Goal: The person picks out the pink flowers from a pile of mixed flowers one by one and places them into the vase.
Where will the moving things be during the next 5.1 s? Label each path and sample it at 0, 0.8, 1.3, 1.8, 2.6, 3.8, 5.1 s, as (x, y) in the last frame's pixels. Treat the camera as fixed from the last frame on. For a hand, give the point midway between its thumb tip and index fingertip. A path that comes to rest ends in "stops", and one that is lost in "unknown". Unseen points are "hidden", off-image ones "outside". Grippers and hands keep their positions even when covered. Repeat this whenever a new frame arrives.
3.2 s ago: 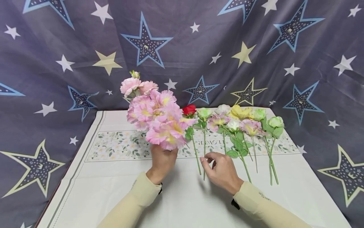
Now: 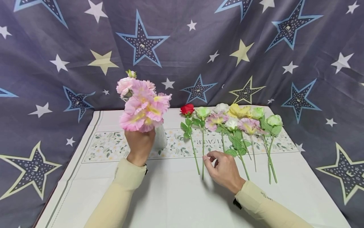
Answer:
left hand: (142, 118) (143, 114) (148, 121) (157, 132) (166, 138) (171, 145) (172, 149)
right hand: (200, 157) (200, 157) (200, 157) (201, 156) (205, 152) (220, 142) (230, 138)

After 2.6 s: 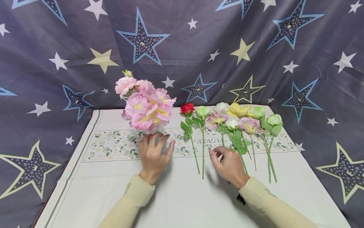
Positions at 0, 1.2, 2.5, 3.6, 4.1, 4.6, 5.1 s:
pink and yellow iris flower: (217, 121) (217, 121) (217, 121) (217, 121) (218, 117) (217, 113) (214, 114)
left hand: (166, 137) (171, 144) (172, 148) stops
right hand: (206, 151) (220, 141) (230, 138) (233, 140) (232, 139) (228, 137) (224, 141)

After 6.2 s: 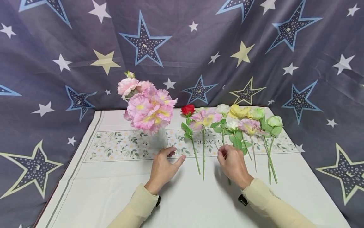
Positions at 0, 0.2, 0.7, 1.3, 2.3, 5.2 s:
pink and yellow iris flower: (206, 119) (203, 120) (198, 122) (192, 125) (186, 128) hidden
left hand: (177, 152) (178, 152) (180, 153) (183, 153) (189, 149) unknown
right hand: (214, 152) (212, 154) (207, 156) (202, 160) (197, 165) (199, 160)

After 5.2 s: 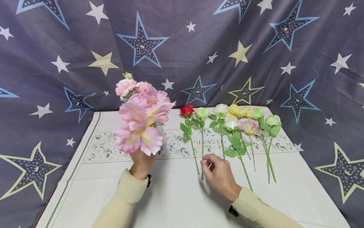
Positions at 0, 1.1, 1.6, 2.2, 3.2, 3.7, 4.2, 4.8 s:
pink and yellow iris flower: hidden hidden (139, 116) (147, 112) (153, 109) stops
right hand: (197, 160) (198, 160) (198, 160) (199, 160) (199, 160) (200, 159) (202, 158) (206, 155)

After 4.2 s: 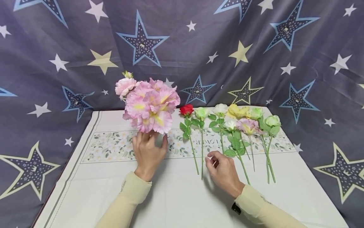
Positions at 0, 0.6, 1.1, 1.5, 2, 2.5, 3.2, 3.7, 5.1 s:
left hand: (158, 133) (164, 141) (168, 145) (169, 148) (168, 150) (167, 150) (167, 151) (167, 152) (168, 154)
right hand: (202, 158) (205, 155) (209, 154) (212, 153) (220, 150) (230, 147) (245, 144) (248, 150) (250, 155)

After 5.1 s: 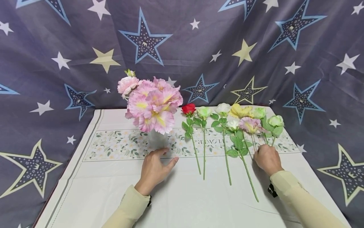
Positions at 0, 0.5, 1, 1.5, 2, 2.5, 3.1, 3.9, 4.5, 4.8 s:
pink and yellow iris flower: (251, 125) (252, 118) (251, 111) (241, 110) (232, 110) (223, 111) (214, 113) (201, 119) (191, 123) (188, 125)
left hand: (170, 153) (170, 153) (170, 153) (170, 153) (172, 153) (175, 153) (179, 152) (184, 151) (189, 148) (190, 147)
right hand: (253, 155) (253, 148) (249, 144) (240, 144) (230, 147) (221, 149) (211, 153) (200, 157) (195, 160) (194, 162)

